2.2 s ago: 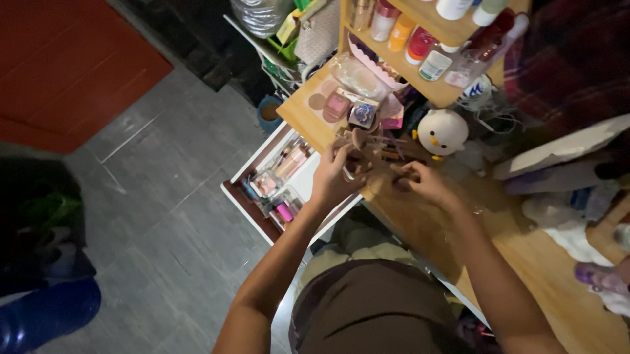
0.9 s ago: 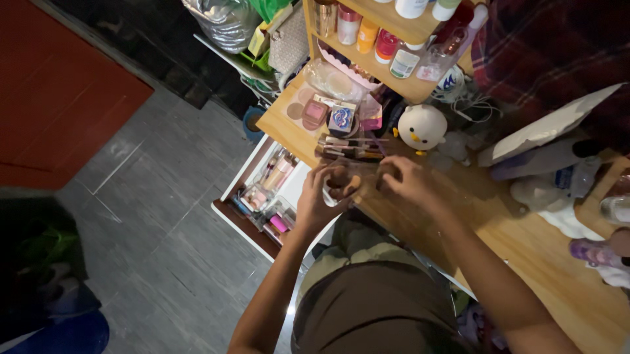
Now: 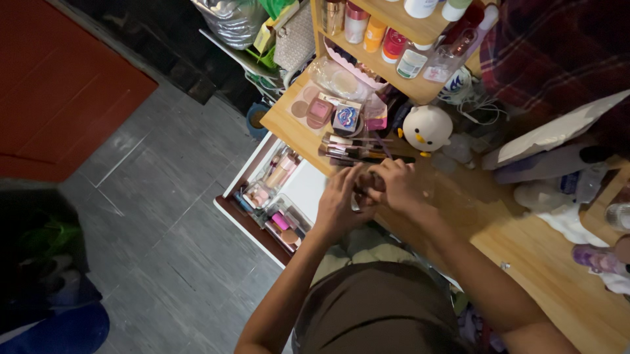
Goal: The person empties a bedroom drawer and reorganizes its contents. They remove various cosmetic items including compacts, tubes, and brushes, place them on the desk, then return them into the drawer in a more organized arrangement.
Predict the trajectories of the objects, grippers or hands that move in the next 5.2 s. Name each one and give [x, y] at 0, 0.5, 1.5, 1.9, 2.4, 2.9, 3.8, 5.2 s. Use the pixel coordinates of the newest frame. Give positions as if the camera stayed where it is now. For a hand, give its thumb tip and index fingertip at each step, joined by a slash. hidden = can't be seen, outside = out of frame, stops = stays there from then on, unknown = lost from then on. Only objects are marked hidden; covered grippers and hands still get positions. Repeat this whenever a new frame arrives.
small clear square container: [362, 191] [346, 187] [360, 185] [354, 182] [360, 186] [358, 173] [368, 173] [364, 173]
orange-brown makeup sponge: [354, 189] [353, 190] [364, 188] [395, 188] hidden hidden [398, 191] [398, 191]
round brown makeup sponge: hidden hidden hidden hidden hidden [351, 169] [386, 167] [396, 172]
tan makeup sponge: [372, 181] [397, 179] hidden hidden hidden hidden hidden hidden
left hand: [372, 209]/[359, 165] [353, 207]/[329, 164] [367, 201]/[352, 153] [352, 201]/[336, 151] [364, 197]/[363, 157] [366, 193]/[343, 145] [375, 191]/[354, 145] [367, 191]/[352, 143]
right hand: [368, 192]/[370, 170] [389, 187]/[396, 165] [364, 184]/[359, 174] [393, 172]/[384, 161] [361, 193]/[369, 179] [389, 176]/[394, 164] [400, 158]/[395, 158] [391, 167]/[394, 161]

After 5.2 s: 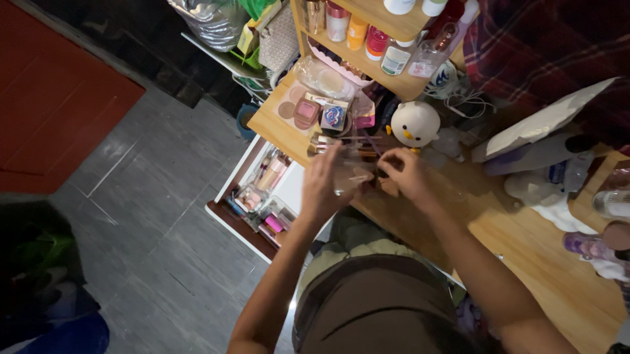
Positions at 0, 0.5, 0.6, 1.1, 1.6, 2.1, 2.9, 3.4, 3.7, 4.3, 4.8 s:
small clear square container: [351, 173] [312, 171] [309, 171] [277, 199] [265, 224] [274, 202] [369, 147] [365, 137] [366, 148] stops
long clear organizer tray: [270, 171] [270, 171] [270, 171] [270, 171] [270, 171] [270, 171] [270, 171] [270, 171] [270, 171] [282, 174] [289, 187]
foundation bottle with pink cap: [272, 172] [272, 172] [272, 172] [272, 172] [272, 172] [272, 172] [272, 172] [272, 172] [272, 172] [283, 175] [285, 195]
left hand: [357, 190]/[338, 144] [320, 192]/[291, 150] [318, 193]/[287, 152] [300, 217]/[255, 184] [283, 243]/[237, 218] [290, 221]/[249, 196] [365, 173]/[352, 129] [327, 183]/[301, 148] [296, 203]/[266, 179] [274, 229]/[252, 217] [280, 235]/[270, 229]
right hand: [380, 165]/[382, 158] [389, 159]/[391, 149] [385, 158]/[387, 148] [319, 176]/[313, 165] [288, 212]/[284, 205] [294, 185]/[288, 180] [390, 151]/[386, 143] [380, 131]/[384, 117] [302, 147]/[296, 132] [300, 196]/[287, 181] [301, 201]/[294, 199]

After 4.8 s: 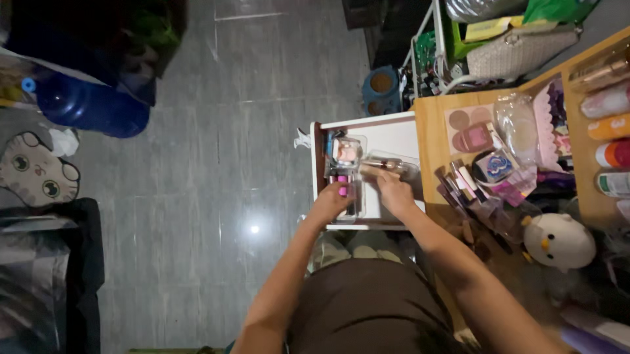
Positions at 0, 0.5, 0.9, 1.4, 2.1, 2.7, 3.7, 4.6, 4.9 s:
long clear organizer tray: [388, 169] [355, 173] [364, 186] [388, 199] [394, 199] [394, 193] [402, 204] [394, 210] [394, 205]
foundation bottle with pink cap: [379, 172] [354, 166] [359, 182] [383, 191] [390, 192] [396, 190] [450, 189] [413, 180] [424, 178]
makeup stick with maroon band: [388, 164] [382, 175] [376, 186] [402, 199] [409, 201] hidden [416, 208] [408, 216] [409, 211]
pink blush stick: hidden hidden hidden [374, 206] [381, 207] hidden [391, 210] [382, 217] [381, 211]
left hand: [352, 200]/[345, 186] [346, 180]/[344, 175] [348, 182]/[359, 173] [373, 183]/[377, 180] [380, 188]/[385, 181] [382, 183]/[385, 179] [387, 187]/[392, 186] [378, 193]/[383, 192] [378, 192]/[382, 189]
right hand: [386, 189]/[382, 183] [362, 196]/[359, 187] [397, 195]/[396, 188] [418, 209]/[423, 198] [421, 209]/[428, 199] [407, 218]/[420, 198] [485, 181]/[461, 175] [427, 179]/[433, 158] [435, 171]/[438, 155]

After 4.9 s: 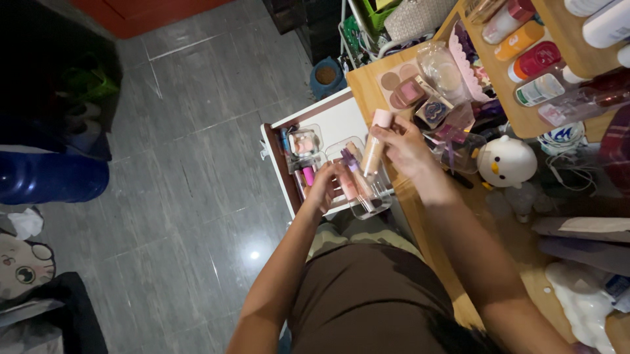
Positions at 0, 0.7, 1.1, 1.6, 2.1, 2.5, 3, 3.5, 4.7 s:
long clear organizer tray: [358, 177] [361, 169] [362, 166] [356, 165] [328, 177] [328, 180] [335, 179] [338, 176] [357, 169]
foundation bottle with pink cap: [376, 143] [406, 98] [404, 101] [400, 105] stops
makeup stick with maroon band: [371, 177] [368, 169] [369, 166] [363, 163] [331, 164] [331, 168] [332, 158] [351, 147] [432, 107]
concealer tube with purple cap: [356, 171] [359, 163] [361, 161] [353, 160] [322, 168] [320, 173] [328, 171] [332, 170] [355, 164]
pink blush stick: [348, 185] [349, 177] [351, 174] [344, 173] [325, 184] [322, 190] [325, 188] [329, 185] [349, 180]
left hand: [338, 168]/[342, 165] [342, 160]/[347, 156] [344, 158]/[346, 153] [334, 155]/[338, 151] [311, 168]/[314, 167] [305, 173]/[309, 170] [308, 167]/[312, 166] [313, 168]/[316, 165] [337, 160]/[345, 159]
right hand: [377, 129]/[377, 115] [396, 98]/[408, 85] [397, 103]/[409, 83] [369, 132]/[371, 125] [328, 176]/[333, 156] [322, 170]/[325, 159] [336, 167]/[323, 156] [359, 150]/[351, 148] [429, 115]/[434, 100]

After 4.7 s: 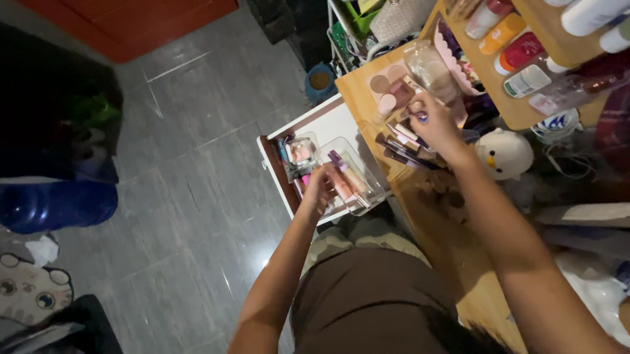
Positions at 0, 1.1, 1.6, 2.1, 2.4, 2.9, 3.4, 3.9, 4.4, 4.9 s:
long clear organizer tray: [348, 175] [340, 178] [321, 189] [321, 183] [327, 178] [340, 173] [368, 167] [364, 164] [366, 165] [334, 163]
makeup stick with maroon band: [416, 108] [403, 109] stops
concealer tube with purple cap: [345, 170] [336, 172] [312, 178] [331, 136] [331, 132] [371, 123] [434, 114] [462, 72] [442, 88] [437, 101]
pink blush stick: [341, 187] [334, 190] [318, 198] [314, 195] [318, 190] [331, 184] [359, 174] [356, 171] [357, 172] [341, 168]
left hand: [327, 168]/[335, 166] [317, 171]/[325, 168] [300, 181]/[303, 181] [295, 173]/[301, 175] [299, 171]/[305, 169] [315, 163]/[322, 161] [349, 151]/[355, 151] [347, 149]/[352, 150] [348, 151]/[353, 146] [315, 158]/[320, 158]
right hand: [412, 117]/[415, 103] [348, 167]/[348, 162] [320, 183]/[325, 177] [346, 148]/[328, 151] [348, 146]/[330, 146] [380, 137]/[374, 128] [435, 128]/[433, 114] [459, 88]/[471, 73] [446, 100]/[452, 86] [331, 180]/[327, 157]

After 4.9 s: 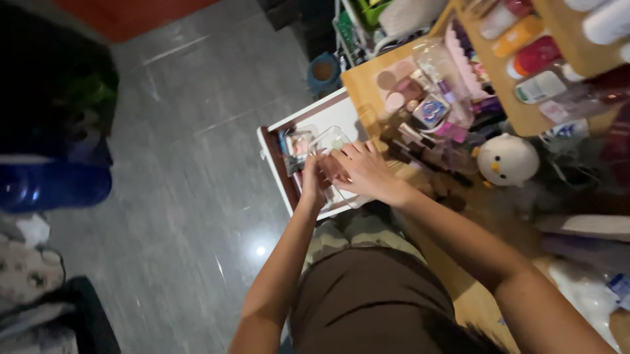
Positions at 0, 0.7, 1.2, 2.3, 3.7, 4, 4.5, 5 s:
long clear organizer tray: [340, 162] [301, 184] [312, 190] [341, 175] [317, 202] [314, 206] stops
pink blush stick: [347, 168] [320, 161] [335, 156] [346, 146] [344, 175] [343, 169] [355, 165] [350, 176]
left hand: [320, 157]/[325, 156] [284, 173]/[294, 171] [291, 171]/[308, 176] [319, 157]/[321, 157] [312, 170]/[313, 166] [328, 165]/[336, 168] [342, 167]/[342, 169] [354, 188]/[350, 186]
right hand: [336, 181]/[333, 158] [324, 160]/[315, 144] [337, 143]/[315, 142] [333, 153]/[339, 141] [345, 184]/[345, 170] [347, 175]/[349, 162] [368, 144]/[364, 151] [352, 155]/[352, 164]

